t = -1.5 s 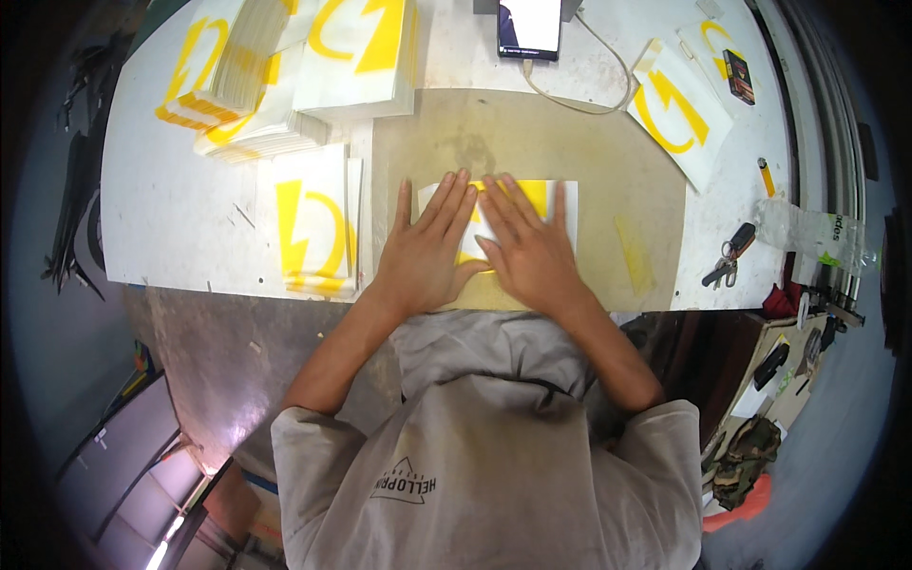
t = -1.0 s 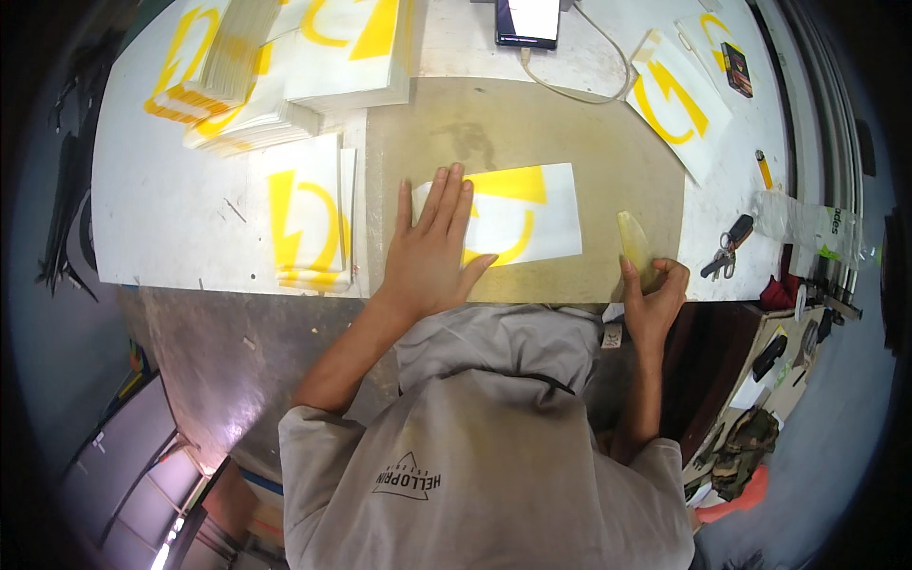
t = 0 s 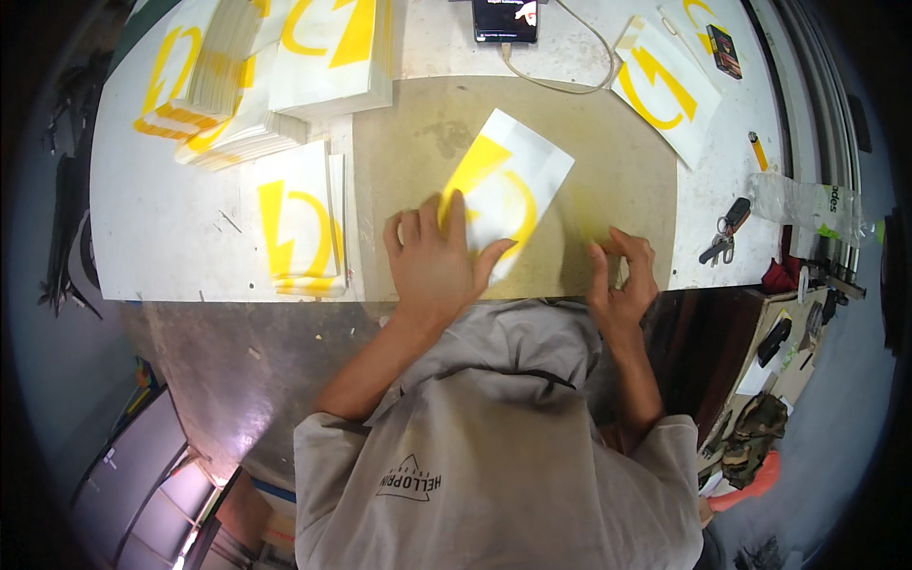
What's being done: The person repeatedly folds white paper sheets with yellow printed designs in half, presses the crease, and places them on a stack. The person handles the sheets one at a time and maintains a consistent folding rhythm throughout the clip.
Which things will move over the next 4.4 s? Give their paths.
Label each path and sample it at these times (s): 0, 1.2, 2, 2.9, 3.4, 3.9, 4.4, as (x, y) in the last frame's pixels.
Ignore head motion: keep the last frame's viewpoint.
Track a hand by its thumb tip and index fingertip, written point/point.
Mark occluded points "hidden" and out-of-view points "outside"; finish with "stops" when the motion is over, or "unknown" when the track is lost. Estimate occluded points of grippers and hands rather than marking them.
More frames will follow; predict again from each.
white paper bag with yellow logo: (494, 201) (497, 210) (507, 226) (506, 222) (419, 197) (305, 219) (307, 232)
translucent yellow creasing tool: (591, 239) (528, 311) (520, 300) (545, 127) (563, 124) (566, 112) (566, 112)
left hand: (490, 237)/(451, 191) (484, 228)/(487, 180) (498, 265)/(514, 218) (494, 297)/(508, 195) (387, 279)/(380, 265) (317, 289)/(310, 273) (333, 291)/(302, 271)
right hand: (596, 245)/(611, 229) (557, 318)/(545, 307) (539, 297)/(527, 280) (565, 141)/(565, 122) (578, 135)/(580, 117) stops

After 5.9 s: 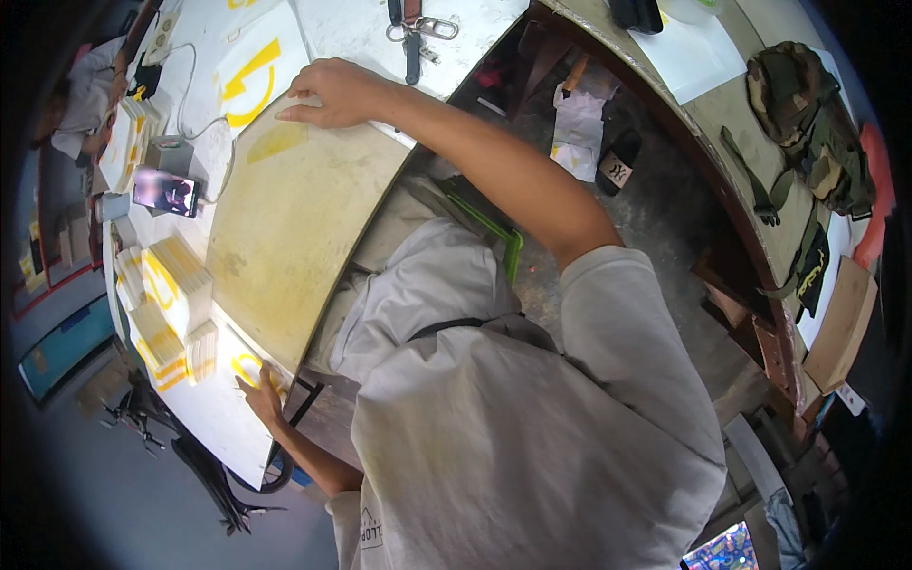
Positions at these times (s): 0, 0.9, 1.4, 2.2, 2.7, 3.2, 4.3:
left hand: (264, 363)/(234, 377) (267, 361)/(238, 374) (270, 362)/(245, 374) (274, 363)/(252, 373) (266, 361)/(250, 373) (245, 369)/(226, 382) (255, 326)/(225, 324)
right hand: (280, 123)/(298, 100) (283, 119)/(303, 99) (287, 119)/(308, 100) (297, 114)/(312, 96) (282, 118)/(304, 102) (267, 123)/(291, 113) (284, 237)/(281, 204)

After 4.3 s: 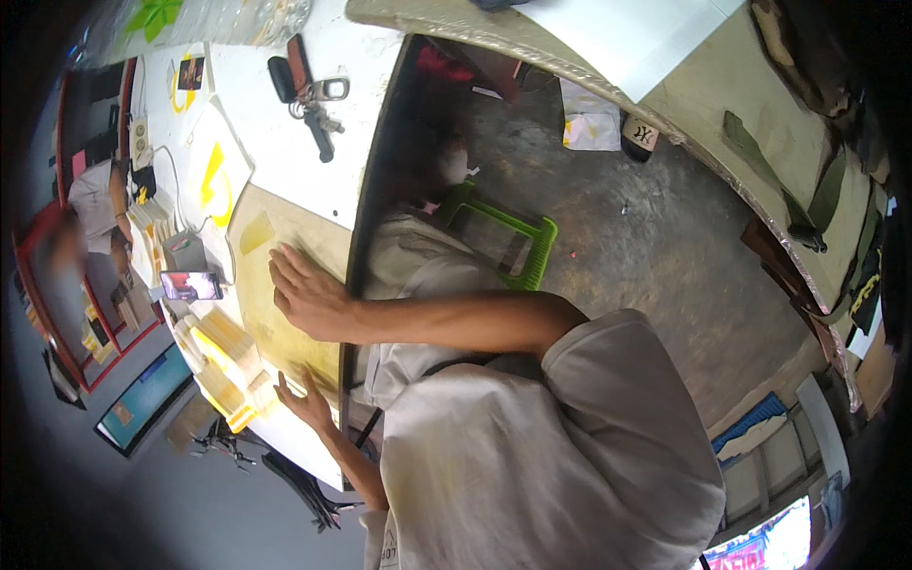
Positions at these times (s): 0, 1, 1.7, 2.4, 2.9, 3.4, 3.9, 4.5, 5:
left hand: (302, 370)/(277, 371) (334, 350)/(310, 350) (346, 353)/(324, 353) (349, 360)/(332, 356) (342, 357)/(327, 354) (336, 349)/(322, 348) stops
right hand: (293, 310)/(283, 280) (326, 281)/(312, 261) (341, 279)/(323, 263) (345, 283)/(325, 269) (334, 282)/(314, 269) (330, 273)/(315, 261) (334, 274)/(328, 266) stops

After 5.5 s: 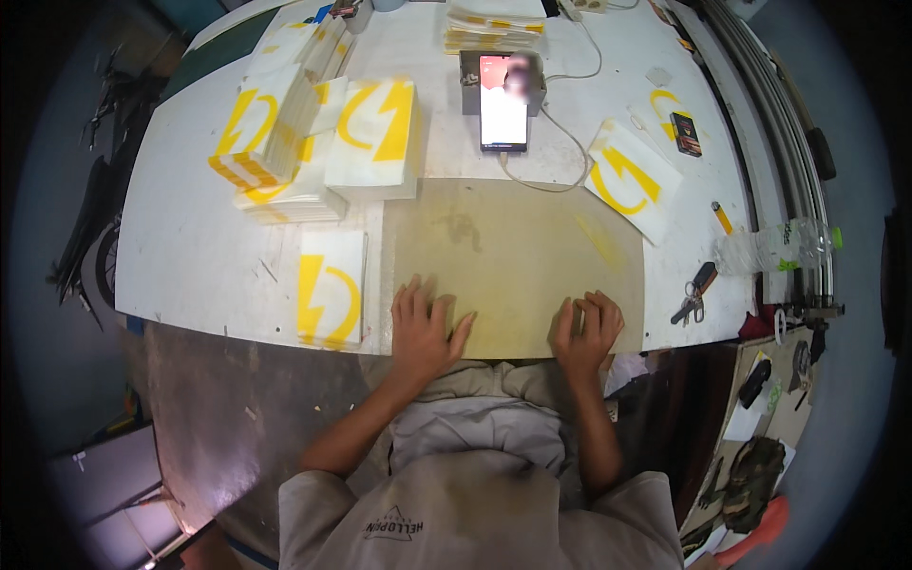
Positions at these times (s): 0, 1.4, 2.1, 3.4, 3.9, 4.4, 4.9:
white paper bag with yellow logo: (633, 178) (633, 178) (633, 178) (632, 172) (496, 275) (486, 301) (499, 307)
left hand: (467, 317)/(450, 297) (468, 319)/(452, 301) (463, 323)/(449, 302) (465, 316)/(450, 295) (439, 296)/(452, 277) (428, 303)/(443, 300) (435, 297)/(433, 282)
right hand: (571, 305)/(579, 303) (574, 307)/(582, 306) (571, 309)/(578, 307) (620, 211)/(627, 198) (500, 341)/(496, 332) (539, 295)/(536, 291) (563, 307)/(557, 295)

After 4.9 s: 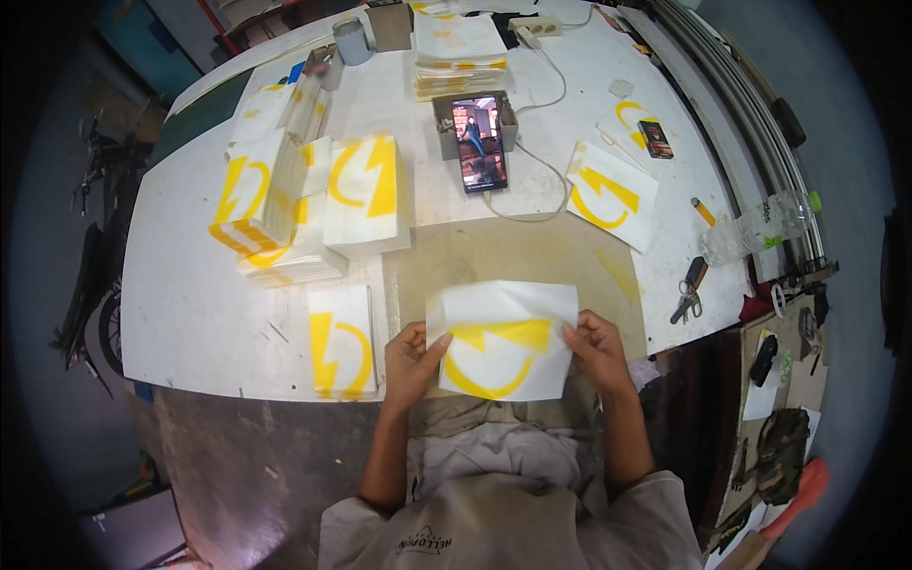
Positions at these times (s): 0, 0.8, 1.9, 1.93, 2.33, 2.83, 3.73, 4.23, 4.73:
white paper bag with yellow logo: (504, 341) (493, 345) (500, 299) (501, 305) (507, 300) (510, 305) (507, 280) (499, 280) (501, 299)
left hand: (442, 340)/(438, 326) (416, 341)/(408, 329) (459, 333)/(461, 294) (465, 337)/(463, 293) (474, 349)/(470, 305) (477, 354)/(480, 332) (473, 311)/(451, 278) (489, 335)/(494, 314) (491, 357)/(495, 331)
right hand: (565, 330)/(558, 320) (544, 319)/(517, 320) (548, 335)/(544, 284) (544, 337)/(546, 285) (560, 276)/(540, 270) (560, 271)/(527, 272) (544, 313)/(558, 265) (550, 311)/(567, 281) (531, 352)/(529, 337)

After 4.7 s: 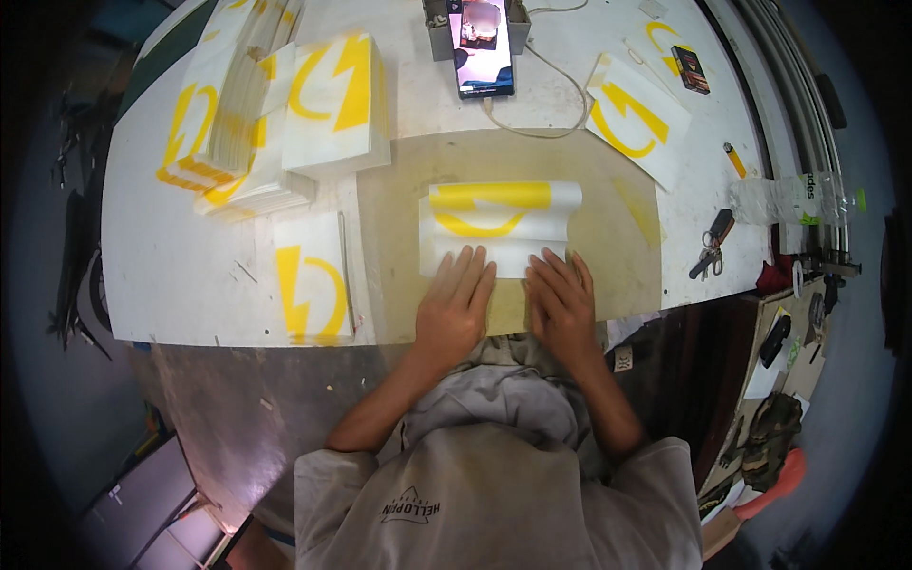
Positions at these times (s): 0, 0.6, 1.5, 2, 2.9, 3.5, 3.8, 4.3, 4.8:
left hand: (484, 293)/(490, 264) (485, 313)/(480, 267) (500, 306)/(493, 274) (477, 287)/(477, 267) (459, 289)/(443, 167) (472, 271)/(467, 208) (463, 260)/(464, 234) (457, 288)/(468, 264) (466, 302)/(468, 271)
right hand: (531, 290)/(529, 273) (506, 305)/(507, 276) (466, 229)/(463, 179) (466, 231)/(459, 170) (501, 253)/(528, 200) (525, 261)/(520, 223) (525, 253)/(515, 240) (533, 285)/(526, 272) (528, 293)/(524, 273)

